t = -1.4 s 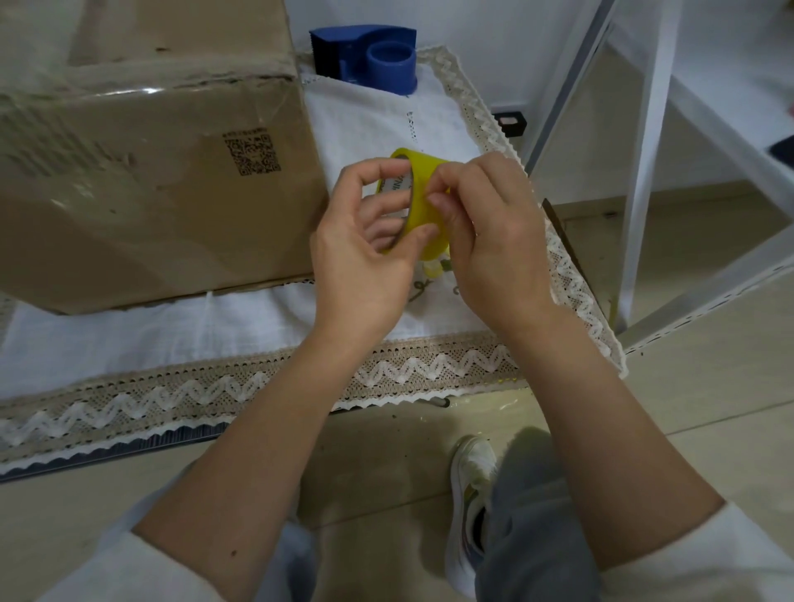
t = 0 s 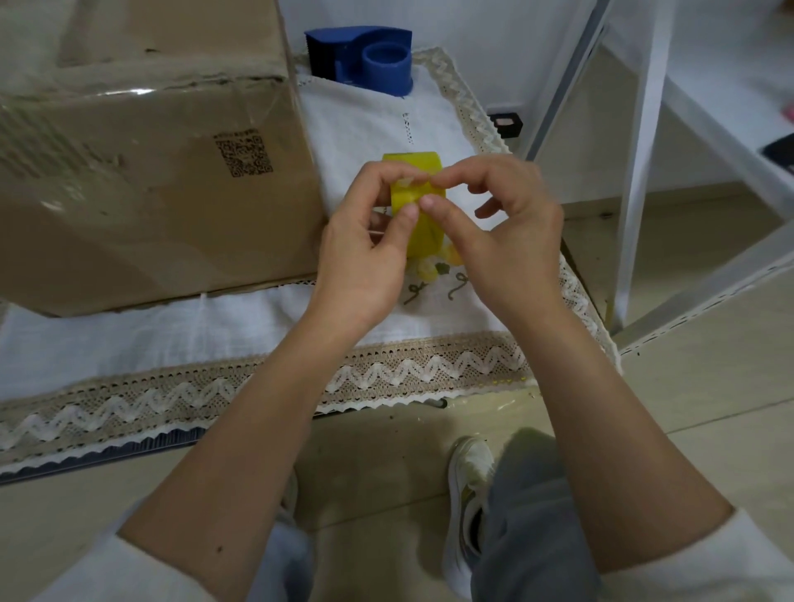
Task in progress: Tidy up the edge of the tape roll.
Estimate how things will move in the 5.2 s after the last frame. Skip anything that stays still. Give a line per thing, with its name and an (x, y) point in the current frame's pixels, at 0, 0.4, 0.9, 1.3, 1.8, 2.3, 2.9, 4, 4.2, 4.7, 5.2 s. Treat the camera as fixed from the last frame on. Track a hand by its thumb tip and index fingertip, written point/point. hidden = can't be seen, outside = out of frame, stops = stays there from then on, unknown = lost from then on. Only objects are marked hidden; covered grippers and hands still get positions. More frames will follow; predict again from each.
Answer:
yellow tape roll: (417, 205) (416, 206) (419, 223) (416, 223) (414, 225) (419, 233) (420, 237) (426, 249) (426, 247) (424, 248) (440, 230)
left hand: (414, 205)/(427, 180) (416, 208)/(421, 181) (421, 211)/(418, 171) (425, 203)/(420, 184) (436, 205)/(406, 142) (406, 171)/(382, 132) (404, 163)/(409, 166) (418, 184)/(423, 180) (409, 181)/(418, 179) (419, 178)/(400, 134) (441, 197)/(447, 221)
right hand: (426, 195)/(440, 176) (427, 194)/(425, 179) (447, 188)/(440, 190) (445, 181)/(438, 175) (448, 179)/(439, 173) (455, 176)/(441, 160) (461, 184)/(463, 188) (441, 193)/(440, 180) (439, 194)/(447, 184) (439, 191)/(439, 187) (462, 173)/(464, 167)

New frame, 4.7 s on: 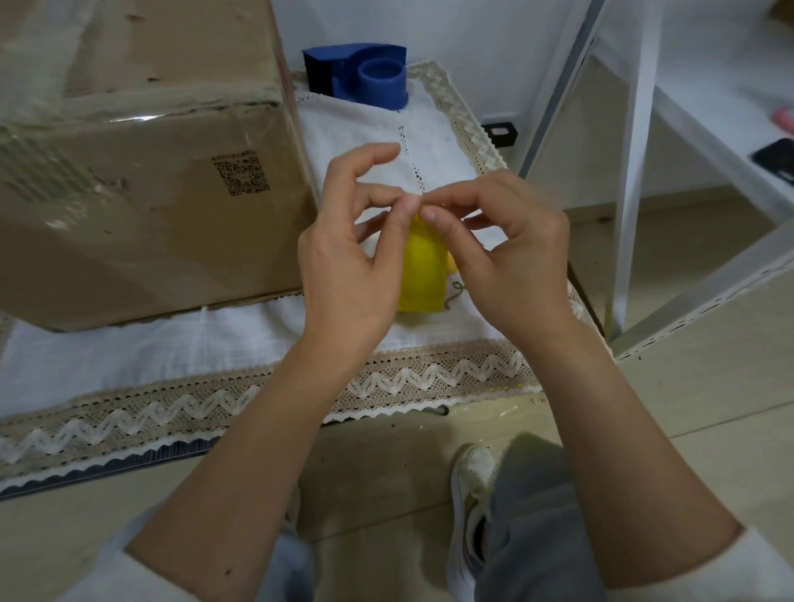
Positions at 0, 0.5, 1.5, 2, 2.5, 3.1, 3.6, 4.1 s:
yellow tape roll: (419, 258) (435, 240) (423, 203) (399, 131) (379, 182) stops
small pink box cutter: hidden hidden (484, 283) (484, 283) (484, 283) (453, 219) (437, 173) (441, 177)
left hand: (411, 193)/(392, 151) (433, 210)/(440, 233) (426, 226)/(428, 220) (425, 264)/(409, 232) (420, 278)/(403, 242) (439, 326)/(421, 249) (445, 321)/(428, 247) (442, 322)/(432, 251)
right hand: (432, 204)/(432, 200) (453, 186)/(455, 180) (441, 189)/(431, 213) (392, 141)/(405, 146) (366, 210)/(378, 167) (432, 235)/(455, 212) (428, 172)/(443, 159) (435, 174)/(457, 150)

